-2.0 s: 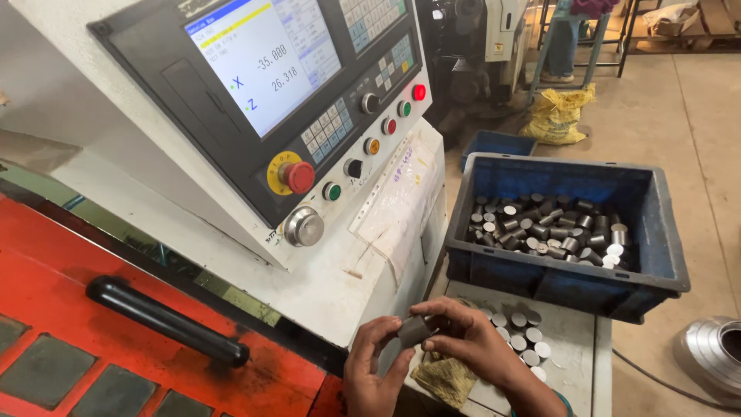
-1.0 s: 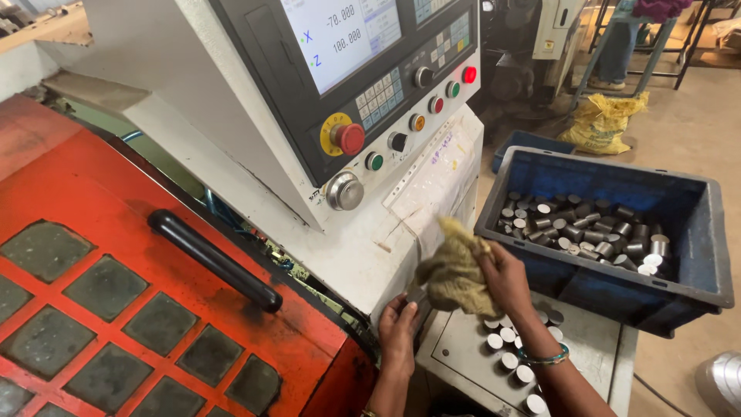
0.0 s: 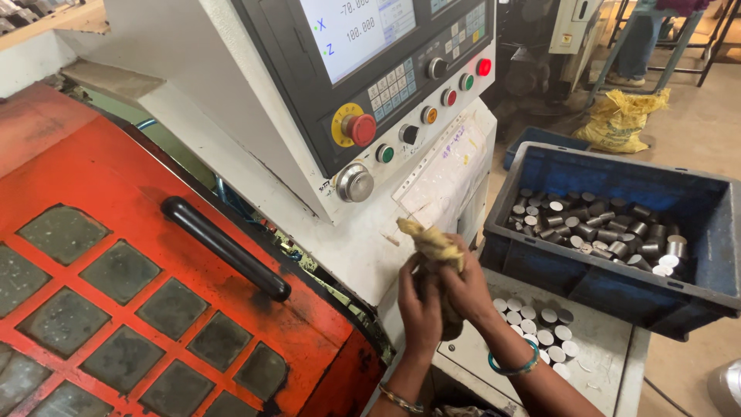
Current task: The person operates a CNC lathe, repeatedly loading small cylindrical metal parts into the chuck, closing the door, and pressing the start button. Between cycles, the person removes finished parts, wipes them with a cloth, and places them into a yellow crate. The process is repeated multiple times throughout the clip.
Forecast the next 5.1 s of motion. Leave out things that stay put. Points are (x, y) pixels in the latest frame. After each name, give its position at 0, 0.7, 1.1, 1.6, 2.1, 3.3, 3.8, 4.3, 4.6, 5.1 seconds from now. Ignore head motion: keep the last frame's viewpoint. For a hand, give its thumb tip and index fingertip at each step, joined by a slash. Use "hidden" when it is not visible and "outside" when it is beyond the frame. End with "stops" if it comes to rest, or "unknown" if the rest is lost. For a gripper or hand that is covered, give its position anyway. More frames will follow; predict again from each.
yellow cloth rag: (435, 253) (430, 268) (434, 285) (446, 301) (471, 301) (432, 317) stops
orange sliding lathe door: (145, 290) (145, 290) (145, 290) (145, 290) (145, 290) (145, 290) (90, 308) (59, 328) (65, 322) (61, 327)
small steel cylinder: (426, 278) (415, 272) (425, 281) (426, 303) (390, 297) (379, 266) (463, 230) (571, 226) (490, 254) (414, 239)
left hand: (432, 276)/(420, 256) (426, 278)/(413, 258) (408, 276)/(421, 262) (411, 293)/(423, 298) (381, 298)/(394, 300) (275, 261)/(242, 240) (288, 245)/(290, 238) (290, 241)/(295, 236) (283, 247)/(289, 241) (295, 250)/(296, 243)
right hand: (437, 261)/(432, 241) (423, 266)/(423, 245) (428, 300)/(422, 255) (430, 321)/(418, 279) (452, 273)/(450, 249) (392, 274)/(379, 250) (473, 247)/(468, 219) (575, 252)/(570, 224) (492, 267)/(501, 241) (423, 253)/(418, 224)

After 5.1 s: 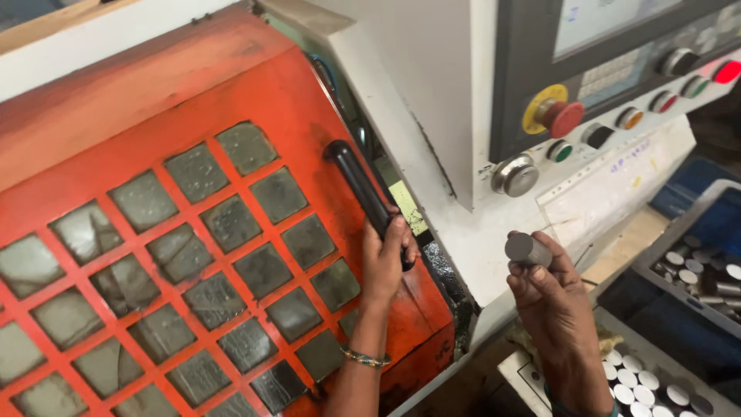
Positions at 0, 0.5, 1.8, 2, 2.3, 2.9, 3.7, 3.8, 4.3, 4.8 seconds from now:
orange sliding lathe door: (226, 226) (147, 290) outside outside outside outside outside outside outside outside
small steel cylinder: (527, 250) (472, 287) (239, 245) (238, 243) (237, 241) (234, 237) (219, 229) (216, 228) stops
small steel cylinder: hidden hidden (234, 223) (234, 223) (234, 225) (269, 234) (263, 228) (260, 230) hidden hidden
left hand: (399, 219)/(401, 213) (347, 244)/(353, 237) outside outside outside outside outside outside outside outside
right hand: (534, 269)/(536, 236) (496, 294)/(492, 256) (265, 223)/(263, 221) (248, 214)/(255, 220) (235, 215)/(247, 224) (260, 218)/(258, 216) (252, 214)/(254, 213) (253, 217)/(252, 212) (245, 216)/(253, 225) (247, 218)/(256, 227)

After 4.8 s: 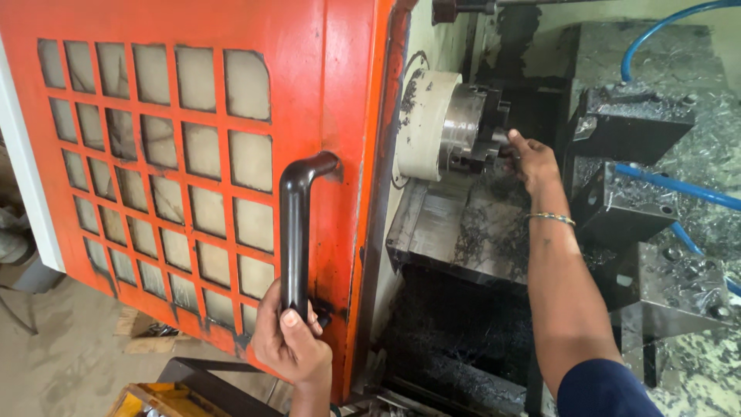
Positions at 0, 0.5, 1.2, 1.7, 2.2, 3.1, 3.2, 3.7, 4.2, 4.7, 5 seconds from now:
orange sliding lathe door: (199, 171) (195, 171) (197, 170) (198, 155) (226, 156) (499, 189) (511, 200) (614, 229) (613, 245) stops
small steel cylinder: hidden hidden hidden hidden (527, 263) hidden hidden hidden outside outside outside
left hand: (284, 305)/(286, 277) (276, 311)/(283, 280) (276, 310)/(284, 281) (289, 287)/(296, 258) (316, 250)/(327, 238) (609, 326)/(604, 264) (651, 344)/(645, 275) outside outside outside outside
right hand: (512, 130)/(508, 144) (509, 131)/(506, 147) (509, 133)/(504, 145) (500, 130)/(514, 129) (527, 219)/(516, 224) outside outside outside outside outside outside

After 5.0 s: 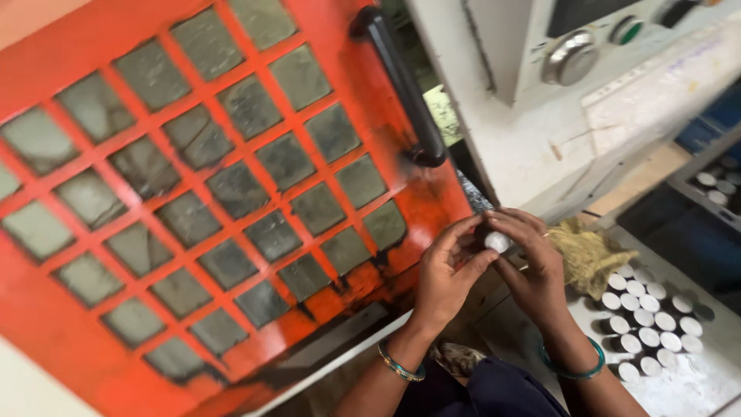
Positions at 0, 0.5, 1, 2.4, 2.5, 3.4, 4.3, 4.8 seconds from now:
yellow cloth rag: (587, 257) (587, 257) (587, 257) (587, 257) (587, 257) (587, 257) (555, 237) (579, 237)
small steel cylinder: (496, 241) (432, 259) (316, 395) hidden hidden hidden hidden hidden
left hand: (494, 254)/(483, 216) (440, 278)/(409, 253) (329, 408)/(295, 411) outside outside (402, 331)/(407, 318) (520, 264)/(516, 238) (544, 238)/(547, 234)
right hand: (489, 256)/(493, 221) (435, 268)/(421, 243) (330, 393)/(299, 389) outside outside (471, 277)/(469, 266) (570, 245)/(572, 231) (559, 243)/(542, 245)

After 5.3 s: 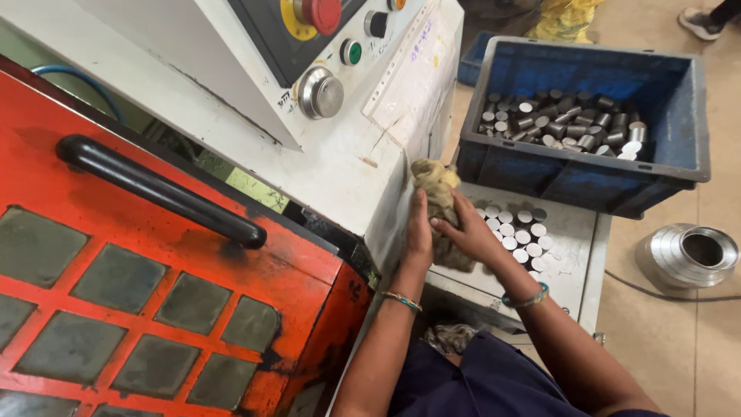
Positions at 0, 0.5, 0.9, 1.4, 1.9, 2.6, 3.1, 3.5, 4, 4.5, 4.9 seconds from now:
yellow cloth rag: (441, 206) (461, 165) (468, 185) stops
small steel cylinder: hidden hidden hidden hidden hidden (434, 211) (439, 216) (436, 220) (421, 222) stops
left hand: (419, 194)/(428, 187) (423, 210)/(428, 202) (421, 218)/(424, 212) (437, 232)/(439, 226) (432, 233)/(434, 227) (423, 219)/(428, 204) (423, 222)/(432, 206) (416, 224)/(431, 209) (414, 232)/(412, 210) (416, 238)/(401, 213) (417, 237)/(402, 212)
right hand: (438, 221)/(448, 190) (465, 202)/(454, 174) (444, 215)/(450, 197) (468, 254)/(465, 247) (478, 247)/(478, 245) (442, 224)/(436, 199) (447, 232)/(437, 202) (447, 237)/(437, 206) (436, 239)/(426, 207) (430, 238)/(422, 203) (429, 237)/(422, 202)

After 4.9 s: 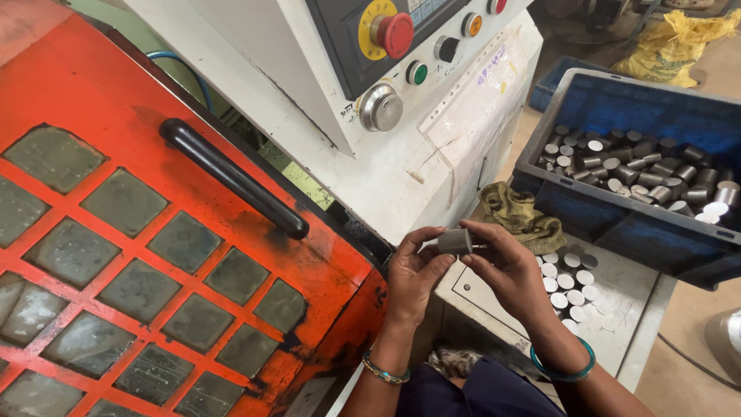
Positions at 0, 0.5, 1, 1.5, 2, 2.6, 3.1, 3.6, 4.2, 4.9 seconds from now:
small steel cylinder: (455, 241) (454, 241) (459, 250) (456, 249) (428, 250) (422, 254) (450, 248) (422, 252) (379, 263) (414, 273)
left hand: (451, 258)/(442, 230) (446, 258)/(440, 230) (445, 258)/(448, 232) (442, 260)/(444, 232) (422, 266)/(412, 233) (412, 274)/(413, 248) (443, 272)/(437, 239) (416, 271)/(405, 239) (372, 284)/(361, 260) (410, 294)/(393, 266)
right hand: (464, 261)/(463, 224) (463, 259)/(463, 223) (467, 275)/(468, 232) (462, 274)/(464, 234) (440, 268)/(437, 232) (436, 263)/(423, 237) (458, 262)/(454, 234) (436, 269)/(430, 236) (391, 275)/(375, 243) (436, 260)/(408, 270)

